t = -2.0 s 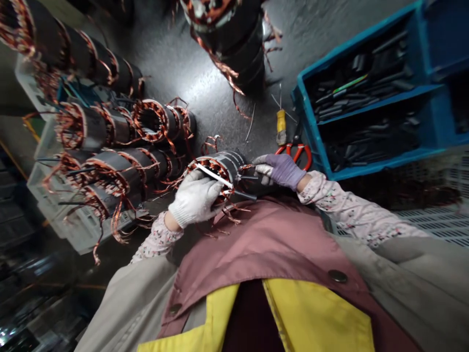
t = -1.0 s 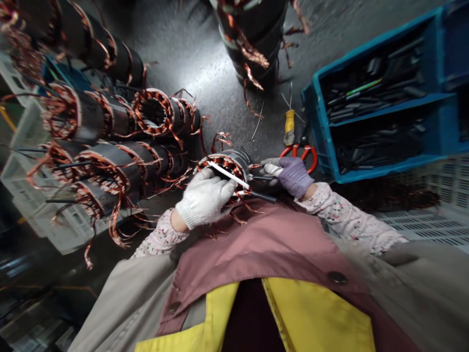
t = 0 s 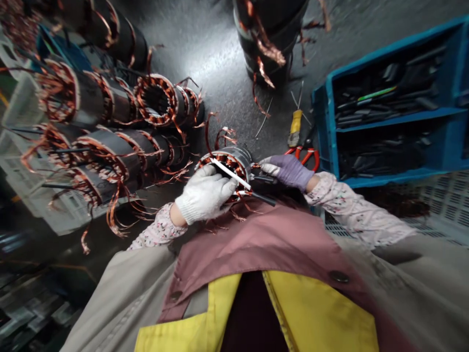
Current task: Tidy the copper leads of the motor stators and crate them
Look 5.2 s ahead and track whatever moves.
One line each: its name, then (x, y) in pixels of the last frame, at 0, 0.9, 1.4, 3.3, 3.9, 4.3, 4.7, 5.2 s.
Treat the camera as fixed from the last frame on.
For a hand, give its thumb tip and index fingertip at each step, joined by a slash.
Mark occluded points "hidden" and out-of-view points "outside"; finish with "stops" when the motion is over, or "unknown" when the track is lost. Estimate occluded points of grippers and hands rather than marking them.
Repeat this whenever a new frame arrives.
copper-wound stator: (224, 174) (222, 175) (209, 169) (222, 173) (217, 179) (222, 185) (219, 175) (212, 219)
black insulating sleeve: (264, 178) (258, 179) (242, 165) (266, 158) hidden hidden hidden hidden
left hand: (233, 200)/(237, 186) (232, 199)/(235, 183) (227, 193)/(225, 182) (236, 197)/(236, 174) (212, 155)/(216, 143) (225, 162)/(224, 165) (215, 188)/(223, 177) (254, 222)/(249, 214)
right hand: (254, 170)/(256, 172) (255, 167)/(256, 176) (246, 170)/(241, 161) (267, 151)/(261, 146) (235, 153)/(243, 144) (234, 184)/(232, 162) (233, 184)/(226, 167) unknown

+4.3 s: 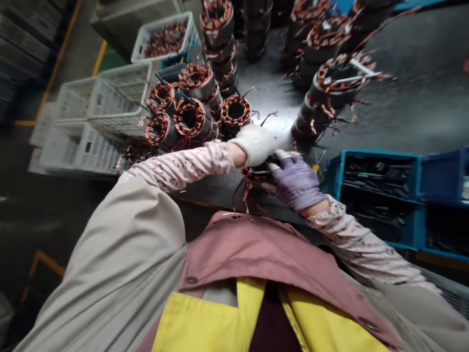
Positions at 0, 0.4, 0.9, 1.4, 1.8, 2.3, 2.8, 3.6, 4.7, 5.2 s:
copper-wound stator: (260, 170) (257, 165) (262, 168) (257, 163) (219, 179) stops
copper-wound stator: hidden hidden hidden hidden (259, 172) (264, 169) (257, 168) (259, 171) (245, 171) (200, 182)
left hand: (270, 157)/(264, 161) (247, 175)/(254, 174) (284, 192)/(275, 194) (265, 192)/(267, 189) (233, 189)/(233, 189) (251, 168)/(256, 158) (264, 189)/(261, 184) (251, 182)/(250, 177) (250, 185)/(251, 186) (210, 184)/(209, 184)

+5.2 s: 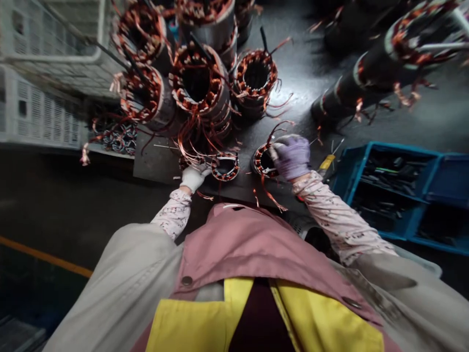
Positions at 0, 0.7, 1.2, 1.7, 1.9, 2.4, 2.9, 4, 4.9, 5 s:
copper-wound stator: (267, 161) (278, 159) (279, 162) (280, 163) (280, 164) (279, 164) (278, 162) (271, 164) (257, 151) (256, 150)
left hand: (209, 171)/(207, 169) (278, 171)/(273, 170) (259, 166)/(260, 163) (261, 162)/(262, 162) (262, 178)/(264, 159) (266, 175)/(260, 177) (262, 176)/(263, 163) (266, 186)/(264, 181) unknown
right hand: (270, 148)/(268, 150) (271, 169)/(272, 156) (269, 175)/(269, 169) (269, 176)/(269, 167) (269, 176)/(269, 167) (269, 177)/(271, 169) (267, 175)/(268, 171) (299, 160)/(286, 151) (277, 170)/(280, 159) (277, 169)/(278, 160)

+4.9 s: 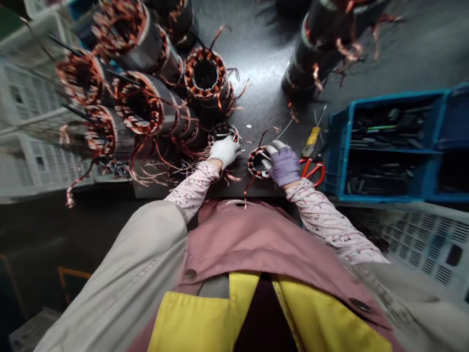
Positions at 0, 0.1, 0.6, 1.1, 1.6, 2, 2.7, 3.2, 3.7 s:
copper-wound stator: (234, 147) (233, 146) (225, 140) stops
right hand: (264, 160)/(266, 147) (263, 158)/(263, 149) (261, 153)/(259, 152) (282, 156)/(278, 152) (263, 179)/(262, 162) (264, 179)/(263, 165) (257, 176)/(256, 166) (257, 176)/(255, 165) unknown

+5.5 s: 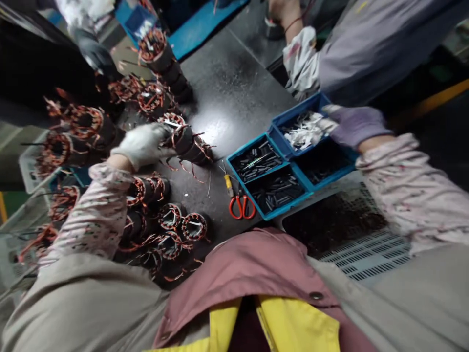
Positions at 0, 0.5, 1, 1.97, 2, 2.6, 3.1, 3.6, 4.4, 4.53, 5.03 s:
stack of stators with white sleeves: (183, 140) (183, 161) (183, 180) (191, 184) (191, 185) (190, 187) (184, 186) (187, 186) (187, 190) stops
right hand: (324, 126)/(320, 113) (286, 178)/(282, 175) (278, 184)/(278, 188) (192, 174)/(202, 176) (191, 174)/(201, 176) (192, 185)/(193, 176) (235, 182)/(227, 173) (268, 188)/(273, 186) (203, 183)/(207, 179) (202, 185)/(205, 180) (202, 185)/(198, 186)

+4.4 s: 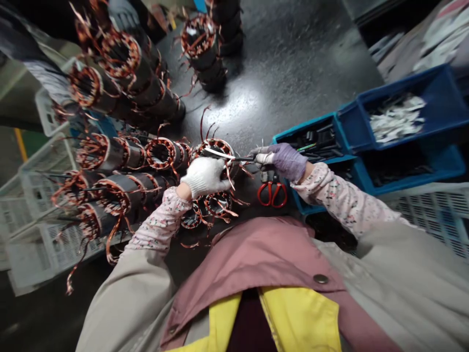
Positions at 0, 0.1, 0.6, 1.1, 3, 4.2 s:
stack of stators with white sleeves: (218, 163) (218, 163) (217, 164) hidden (209, 162) (215, 163)
black insulating sleeve: (248, 158) (245, 160) (236, 162) (229, 158) hidden hidden
right hand: (247, 159)/(252, 156) (245, 161)/(249, 156) (241, 162)/(234, 162) (307, 188)/(307, 188) (242, 170)/(240, 165) (310, 169)/(306, 163)

